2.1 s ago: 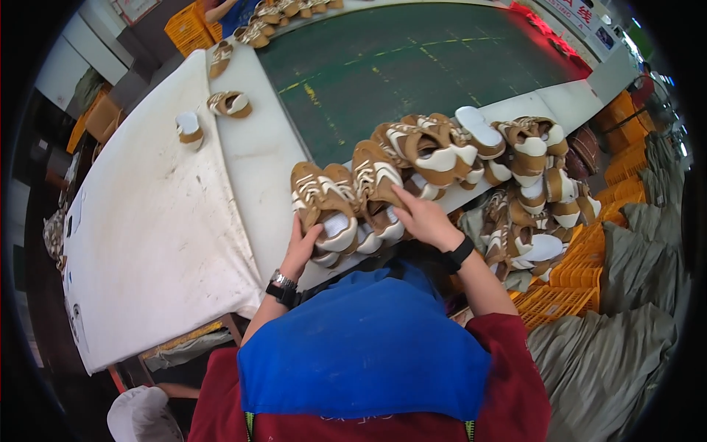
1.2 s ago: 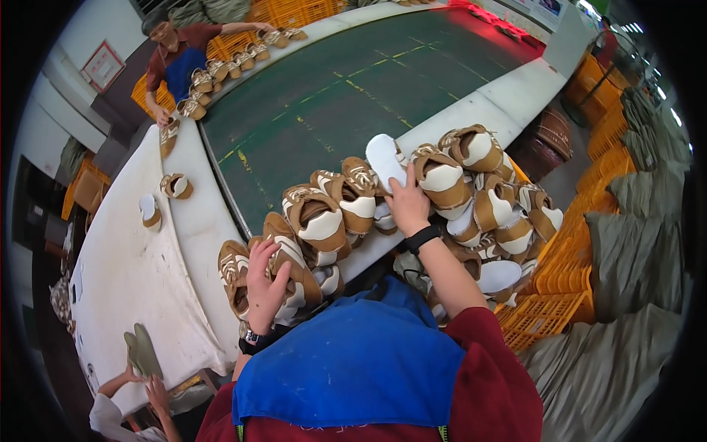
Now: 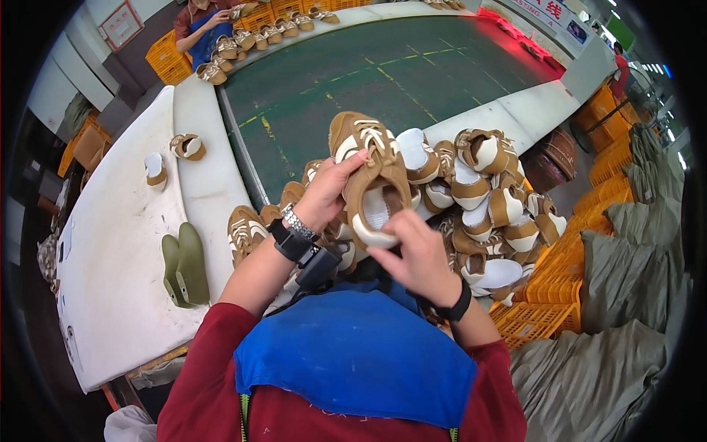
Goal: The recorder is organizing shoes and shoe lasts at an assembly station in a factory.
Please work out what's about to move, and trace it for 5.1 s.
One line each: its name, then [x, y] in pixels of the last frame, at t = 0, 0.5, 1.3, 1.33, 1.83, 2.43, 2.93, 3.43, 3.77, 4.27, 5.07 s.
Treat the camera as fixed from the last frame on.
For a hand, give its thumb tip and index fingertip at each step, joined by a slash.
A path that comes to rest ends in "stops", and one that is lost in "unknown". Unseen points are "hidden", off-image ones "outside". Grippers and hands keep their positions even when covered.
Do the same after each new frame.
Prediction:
brown and white sneaker: [370, 179] [401, 172] [410, 163] stops
brown and white sneaker: [484, 150] [484, 150] [453, 137] [448, 134] [429, 115] [413, 65] [342, 143] [260, 174] [248, 162] [188, 208] [224, 183]
brown and white sneaker: hidden hidden hidden hidden hidden [498, 149] [498, 149] [505, 146] [501, 122] [293, 204] [281, 232]
left hand: [362, 148]/[374, 150] [232, 235]/[213, 224] [267, 222]/[255, 201] [279, 216]/[269, 192] [288, 235]/[281, 213] [243, 206]/[232, 180] [312, 159]/[326, 142] [231, 197]/[232, 180] [228, 199]/[234, 178] [181, 241]/[181, 222] [198, 220]/[206, 205]
right hand: [381, 247]/[391, 228] [416, 179]/[423, 174] [489, 153]/[489, 142] [494, 152]/[493, 141] [468, 108]/[475, 100] [447, 64]/[438, 61] [476, 103]/[474, 99] [525, 140]/[528, 142] [554, 113]/[548, 115] [264, 143]/[276, 138] [516, 215]/[516, 215]

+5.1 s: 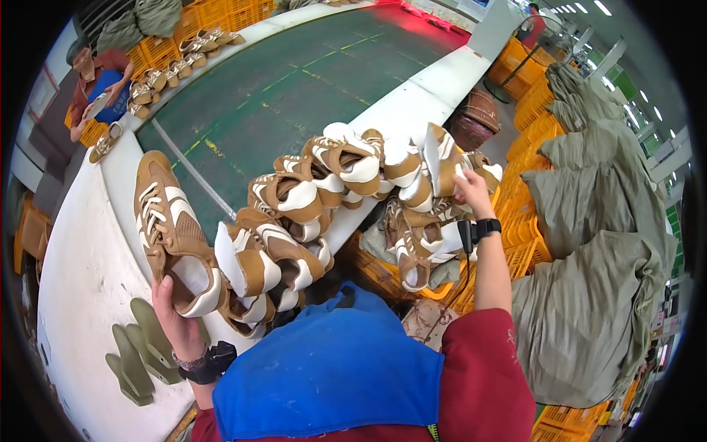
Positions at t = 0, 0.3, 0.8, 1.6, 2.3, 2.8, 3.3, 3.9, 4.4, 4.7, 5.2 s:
brown and white sneaker: [175, 234] [177, 232] [136, 286] [164, 244] [157, 259] [171, 235] [177, 234] [173, 228] [169, 224] [173, 212] [183, 235]
brown and white sneaker: [444, 161] [410, 137] [258, 235] [268, 237] stops
brown and white sneaker: [400, 161] [400, 161] [400, 161] [393, 144] [385, 141] stops
brown and white sneaker: hidden hidden hidden hidden [383, 183] [386, 180] [356, 156] stops
brown and white sneaker: hidden hidden hidden hidden [409, 183] [415, 182] [418, 207] [254, 217] [214, 234] [224, 224] [186, 232]
brown and white sneaker: hidden hidden hidden hidden hidden hidden [439, 179] [439, 179] [422, 180] [461, 170] [223, 260]
left hand: [162, 280]/[164, 263] [158, 278]/[164, 259] [132, 326]/[135, 307] [155, 288]/[157, 271] [154, 297]/[158, 280] [163, 278]/[167, 259] [168, 273]/[149, 245] [235, 255]/[234, 228] [187, 271]/[191, 248] [196, 260]/[200, 237] [192, 292]/[189, 262]
right hand: [454, 178]/[454, 178] [457, 171]/[447, 169] [308, 269]/[301, 252] [398, 176]/[398, 148] [418, 157]/[417, 152] [373, 194]/[375, 184] [469, 195]/[456, 202] [294, 318]/[288, 301] [421, 197]/[439, 197] [437, 204]/[459, 191] [262, 339]/[261, 338]

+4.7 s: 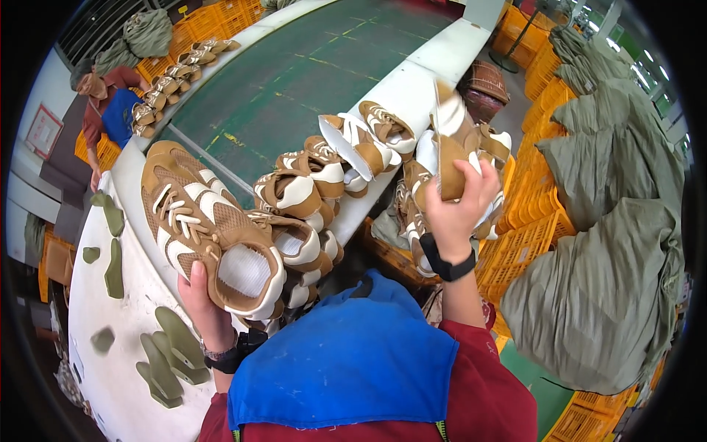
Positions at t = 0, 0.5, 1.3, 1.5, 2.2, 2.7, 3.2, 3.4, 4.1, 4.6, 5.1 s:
brown and white sneaker: [180, 221] [191, 242] [138, 223] [131, 202] stops
brown and white sneaker: [287, 236] [287, 236] [287, 236] [287, 236] [287, 236] [287, 236] [247, 233] [269, 228] stops
brown and white sneaker: [215, 227] [192, 233] [142, 230] [131, 211] stops
brown and white sneaker: [453, 141] [214, 261] [147, 239] [141, 228] stops
green plastic shoe last: [201, 308] [201, 308] [201, 308] [201, 308] [200, 309] [178, 329] [188, 182] [228, 141] [245, 135] stops
left hand: [193, 262]/[199, 241] [192, 292]/[192, 265] [140, 246]/[128, 232] [145, 242]/[135, 233] [203, 349]/[177, 346] [180, 347]/[176, 330] [178, 177]/[181, 173] [224, 130]/[225, 133] [230, 155]/[230, 140] outside [256, 301]/[228, 257]
right hand: [434, 181]/[454, 165] [257, 333]/[255, 332] [351, 212]/[344, 197] [324, 219]/[318, 205] [214, 344]/[210, 330] [200, 342]/[190, 335] [233, 236]/[219, 220] [370, 225]/[368, 214] [342, 233]/[341, 224] [331, 224]/[327, 217] [305, 200]/[296, 182]

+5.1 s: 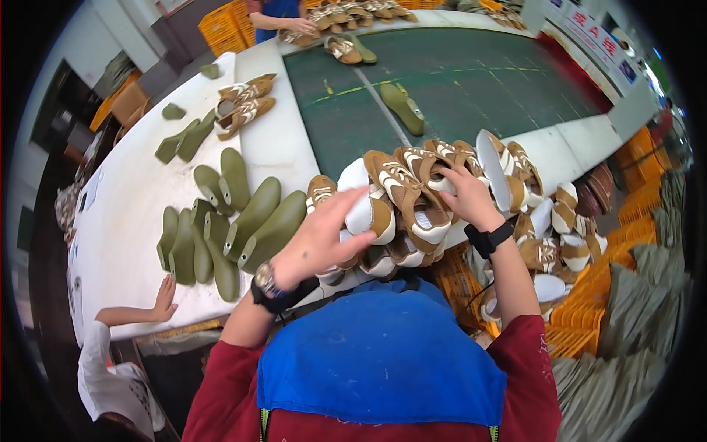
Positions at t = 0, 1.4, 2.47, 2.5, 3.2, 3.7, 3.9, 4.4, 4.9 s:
brown and white sneaker: [407, 199] [392, 168] [412, 215] [412, 215] [413, 218] [370, 159] [357, 143] [389, 103] [371, 86]
brown and white sneaker: [429, 172] hidden hidden hidden hidden hidden hidden [381, 199] [381, 199]
left hand: [375, 256]/[374, 199] [363, 183]/[375, 155] [377, 173]/[364, 152] [377, 173]/[363, 152] [380, 176]/[363, 153] [339, 138]/[381, 136] [331, 127]/[367, 123] [266, 236]/[246, 224] [265, 258]/[250, 252]
right hand: [445, 191]/[445, 171] [425, 171]/[429, 143] [435, 180]/[441, 143] [434, 179]/[440, 142] [432, 180]/[438, 142] [415, 168]/[424, 120] [390, 219]/[384, 179] [398, 102]/[397, 98] [401, 98]/[391, 90]

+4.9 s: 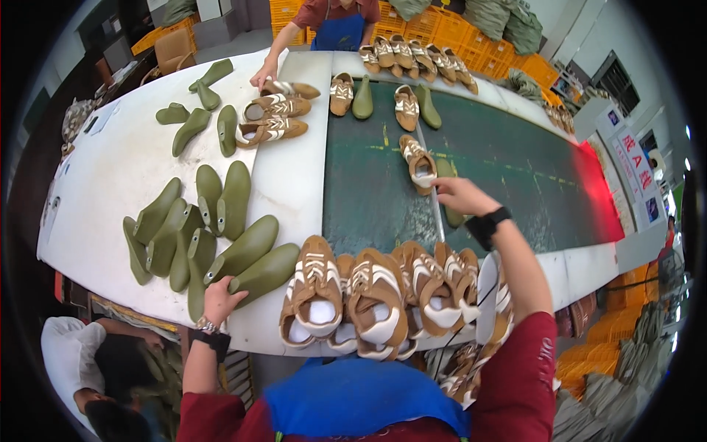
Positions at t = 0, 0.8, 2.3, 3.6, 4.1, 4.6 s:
brown and white sneaker: [455, 276] [455, 276] [455, 276] [455, 276] [455, 276] [503, 277]
brown and white sneaker: [418, 164] [444, 170] stops
brown and white sneaker: [376, 298] [376, 298] [418, 301] [376, 164] stops
green plastic shoe last: [265, 273] [373, 196] [408, 204] stops
green plastic shoe last: [242, 249] [242, 249] [242, 249] hidden [247, 247] [295, 248]
left hand: [246, 293]/[233, 279] [377, 211]/[377, 192] [401, 289]/[427, 282] [340, 192]/[340, 169] [231, 265]/[222, 241] [278, 241]/[270, 216]
right hand: [442, 201]/[437, 185] [461, 415]/[472, 403] [450, 326]/[465, 310] [466, 353]/[470, 346] [491, 321]/[505, 319] [495, 328]/[511, 328]

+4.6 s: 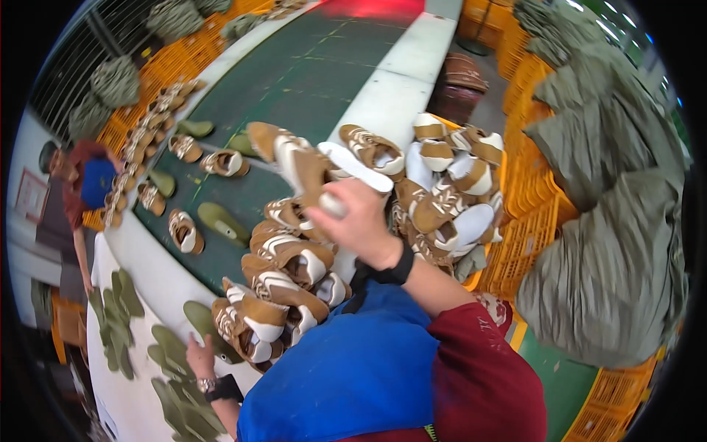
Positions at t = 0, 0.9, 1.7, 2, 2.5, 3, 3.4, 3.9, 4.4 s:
brown and white sneaker: [298, 168] [249, 251] [247, 269] [261, 274] [263, 274] [238, 252] [211, 277] [255, 207] [306, 203]
green plastic shoe last: [210, 330] [207, 332] [207, 332] [207, 332] [207, 332] [207, 332] [207, 332] [211, 329] [201, 267]
left hand: [207, 338]/[189, 332] [234, 283]/[214, 266] [255, 286]/[247, 293] [246, 292]/[244, 298] [229, 265]/[221, 259] [266, 314]/[217, 279] [247, 322]/[213, 305] [230, 340]/[214, 330] [210, 271]/[203, 263]
right hand: [310, 212]/[326, 192] [274, 259]/[248, 233] [268, 274]/[252, 256] [279, 257]/[268, 237] [268, 253]/[252, 229] [246, 242]/[230, 219] [247, 309]/[227, 283] [302, 214]/[299, 204] [368, 219]/[369, 207]

